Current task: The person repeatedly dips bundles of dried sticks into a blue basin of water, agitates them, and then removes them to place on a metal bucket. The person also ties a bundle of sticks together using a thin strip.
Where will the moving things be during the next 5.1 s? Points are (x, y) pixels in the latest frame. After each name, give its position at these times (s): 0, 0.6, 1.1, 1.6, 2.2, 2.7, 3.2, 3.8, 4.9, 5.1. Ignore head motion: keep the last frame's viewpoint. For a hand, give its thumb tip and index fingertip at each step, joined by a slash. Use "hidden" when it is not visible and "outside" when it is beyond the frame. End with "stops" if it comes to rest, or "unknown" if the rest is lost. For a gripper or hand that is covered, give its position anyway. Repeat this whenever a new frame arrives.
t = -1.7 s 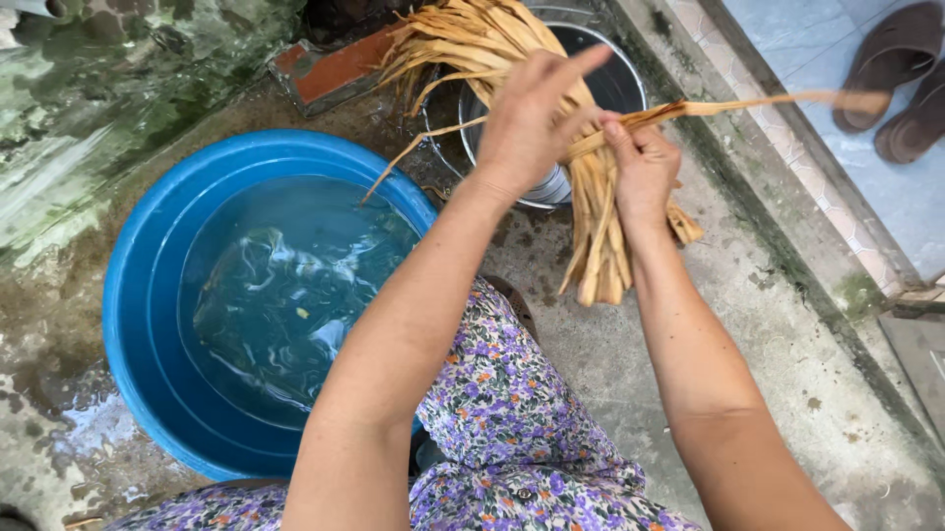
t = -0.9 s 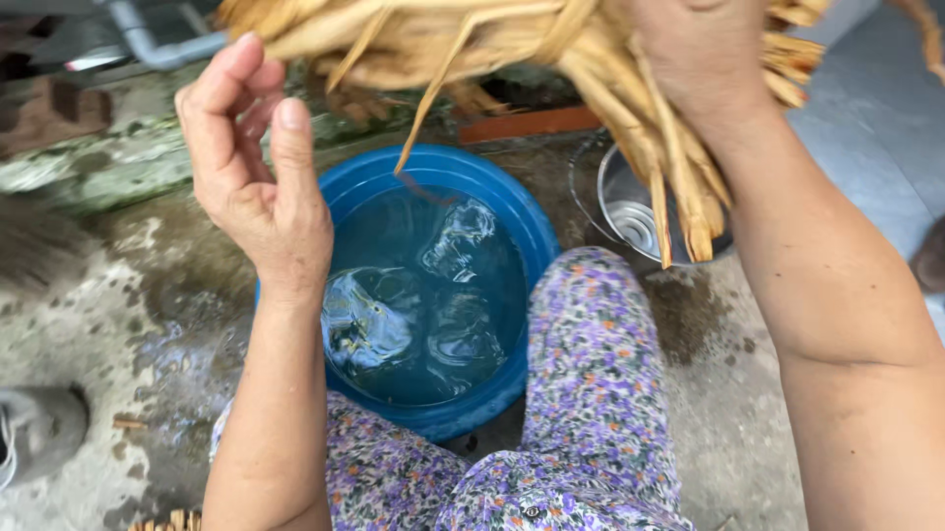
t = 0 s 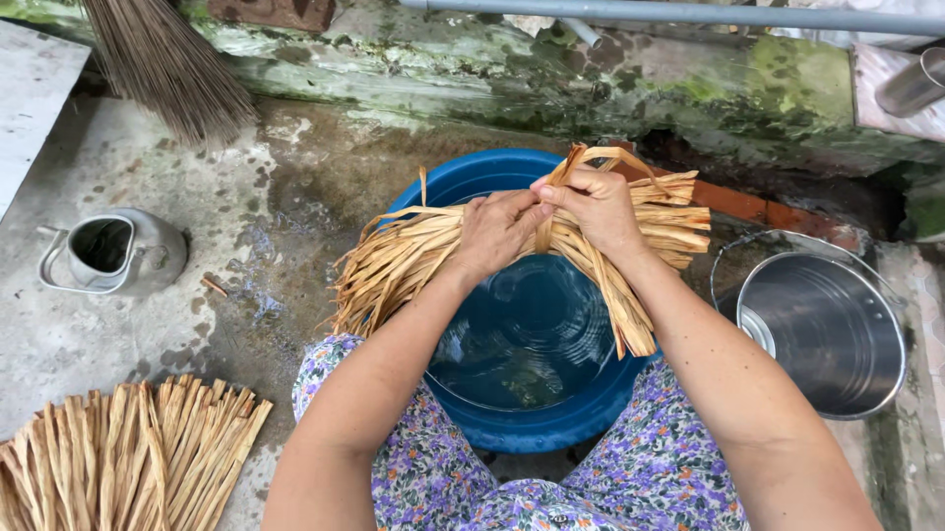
bundle of dried stalks: (509, 236) (526, 244) (503, 256) (514, 258) (516, 260) (512, 260) (507, 282) (511, 249) (509, 255) (506, 257)
left hand: (549, 210)/(545, 199) (556, 216)/(544, 219) (557, 233)/(553, 233) (574, 240)/(571, 235) (580, 267)/(569, 249) (566, 256)/(575, 213) (580, 298)/(563, 251) (569, 259)/(545, 183) (572, 281)/(574, 194) (573, 285)/(579, 195)
right hand: (544, 192)/(540, 186) (547, 196)/(545, 191) (588, 225)/(562, 192) (590, 237)/(605, 247) (575, 239)/(584, 248) (570, 259)/(585, 276) (569, 228)/(583, 233) (561, 241)/(571, 249) (578, 248)/(594, 237) (583, 244)/(593, 234)

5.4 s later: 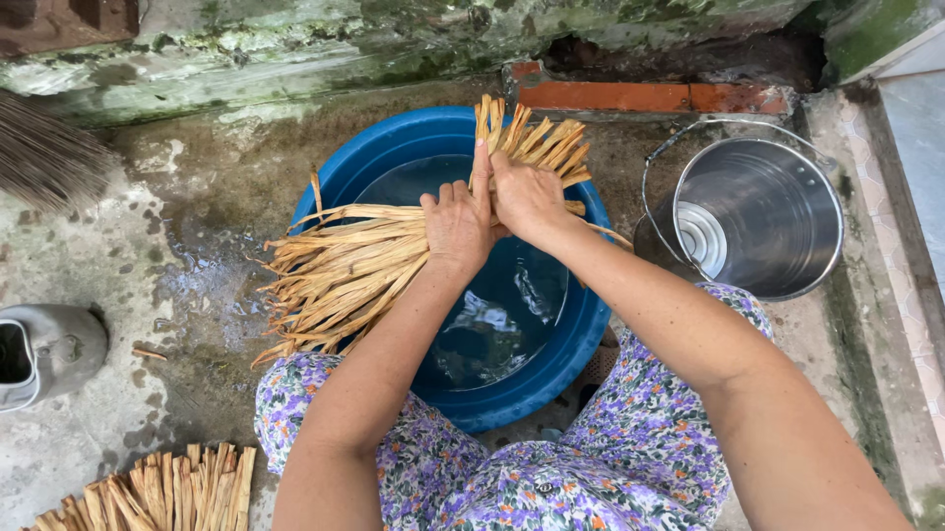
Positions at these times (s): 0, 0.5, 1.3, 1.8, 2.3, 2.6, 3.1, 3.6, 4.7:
bundle of dried stalks: (425, 233) (422, 229) (436, 237) (443, 240) (436, 242) (436, 239) (418, 216) stops
left hand: (507, 234)/(478, 142) (500, 228)/(462, 134) (481, 201)/(466, 198) (485, 213)/(467, 211) (472, 208)/(453, 212) (465, 205)/(450, 208) (432, 181)/(416, 187) (429, 178)/(411, 186) (432, 192)/(414, 196)
right hand: (498, 191)/(500, 170) (493, 183)/(478, 161) (487, 184)/(489, 172) (481, 196)/(484, 185) (487, 219)/(481, 200) (485, 213)/(476, 196) (466, 226)/(488, 232) (474, 173)/(480, 197) (475, 168)/(461, 180)

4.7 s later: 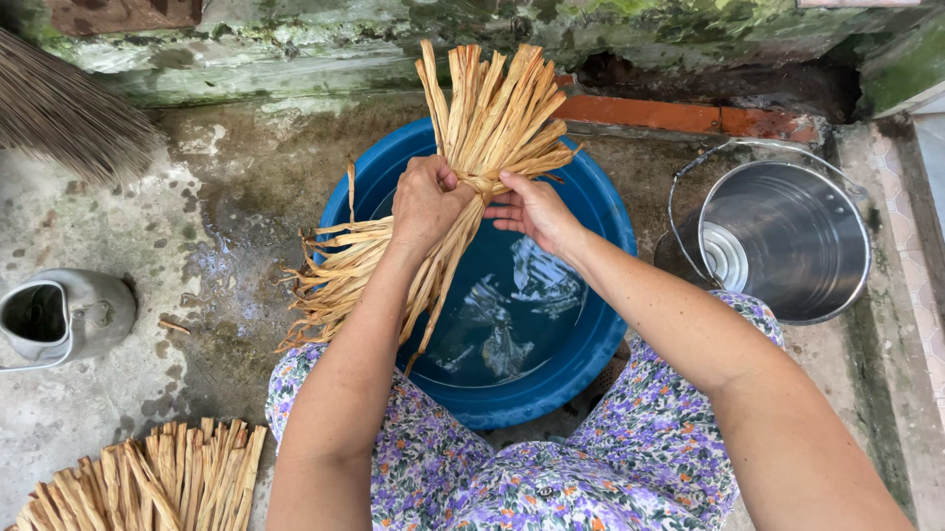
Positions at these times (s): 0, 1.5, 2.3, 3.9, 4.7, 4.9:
bundle of dried stalks: (447, 209) (438, 197) (441, 194) (408, 170) (641, 52) (726, 63)
left hand: (464, 189)/(446, 191) (455, 165)/(434, 120) (473, 172)/(425, 122) (422, 131)/(368, 76) unknown
right hand: (506, 171)/(491, 182) (482, 196)/(475, 194) (487, 193)/(469, 166) (465, 190)/(453, 134) (592, 101)/(641, 45) (716, 53)/(781, 15)

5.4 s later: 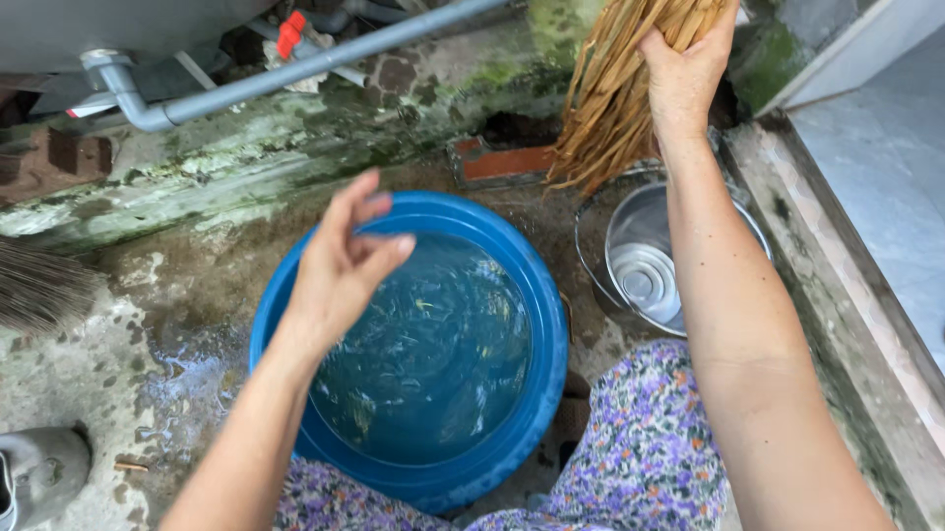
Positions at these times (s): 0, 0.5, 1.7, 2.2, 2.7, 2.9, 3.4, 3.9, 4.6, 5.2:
bundle of dried stalks: (635, 74) (584, 70) (559, 98) (544, 135) (522, 191) stops
single dried stalk strip: (567, 313) (567, 313) (567, 313) (567, 313) (567, 313) (567, 313) (567, 313) (570, 305) (574, 294) (466, 275)
left hand: (406, 246)/(371, 175) (372, 296)/(351, 257) (370, 315)/(350, 268) (341, 331)/(316, 288) (358, 326)/(337, 280) (364, 335)/(348, 288) (373, 341)/(357, 298) (358, 352)/(339, 307) (352, 358)/(334, 318) (396, 306)/(381, 263)
right hand: (637, 23)/outside (586, 40)/(618, 1) (541, 31)/outside unknown

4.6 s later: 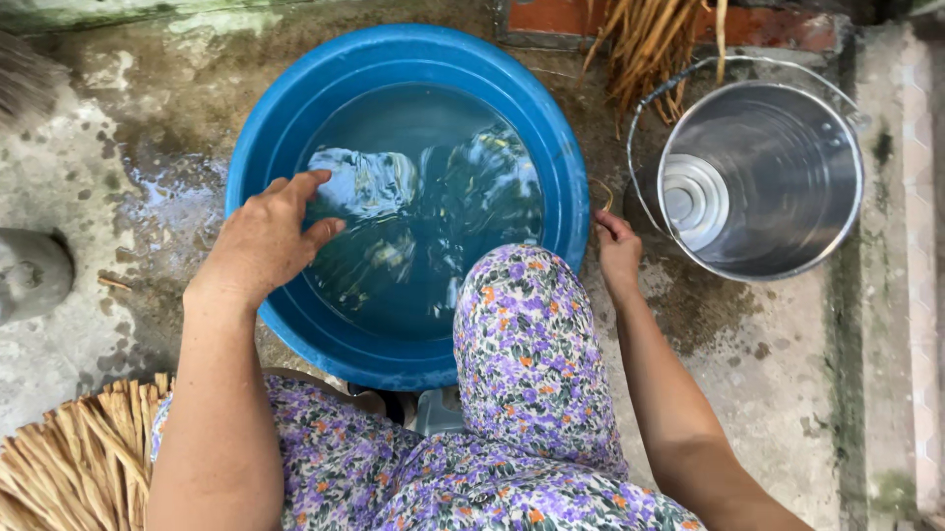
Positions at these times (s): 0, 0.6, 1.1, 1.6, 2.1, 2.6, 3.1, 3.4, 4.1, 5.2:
single dried stalk strip: (607, 202) (520, 124) (324, 173) (414, 162) (389, 185) (429, 222) (373, 196) (417, 246) (418, 222) (450, 213)
left hand: (338, 226)/(322, 174) (395, 177)/(381, 115) (287, 169)/(284, 160) (223, 149)/(188, 128) (395, 237)/(381, 212) (347, 262)/(359, 270) (335, 276)/(346, 271) (360, 289)/(364, 299) (375, 266)/(378, 281) (405, 289)/(402, 285)
right hand: (598, 223)/(595, 210) (570, 121)/(552, 70) (412, 126)/(408, 131) (454, 201)/(459, 211) (406, 207)/(402, 213) (480, 165)/(476, 174) (373, 225)/(356, 242) (434, 205)/(434, 209) (377, 236)/(366, 243) (439, 256)/(446, 260)

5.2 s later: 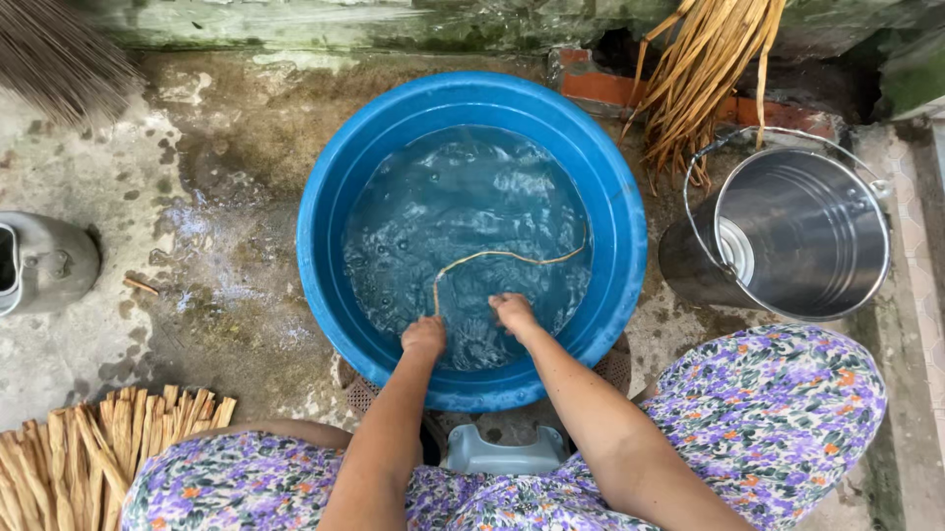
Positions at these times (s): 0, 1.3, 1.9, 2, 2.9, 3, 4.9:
single dried stalk strip: (495, 252) (493, 269) (427, 225) (433, 210) (365, 231) (341, 218) outside
left hand: (439, 325)/(434, 322) (411, 308)/(418, 323) (427, 301)/(425, 301) (436, 305)/(428, 302) (314, 168)/(326, 175) (252, 158)/(270, 160) outside
right hand: (480, 293)/(483, 298) (535, 225)/(520, 231) (426, 258)/(407, 268) (442, 261)/(428, 269) (429, 284)/(433, 308) (454, 272)/(455, 287) (740, 222)/(738, 220)

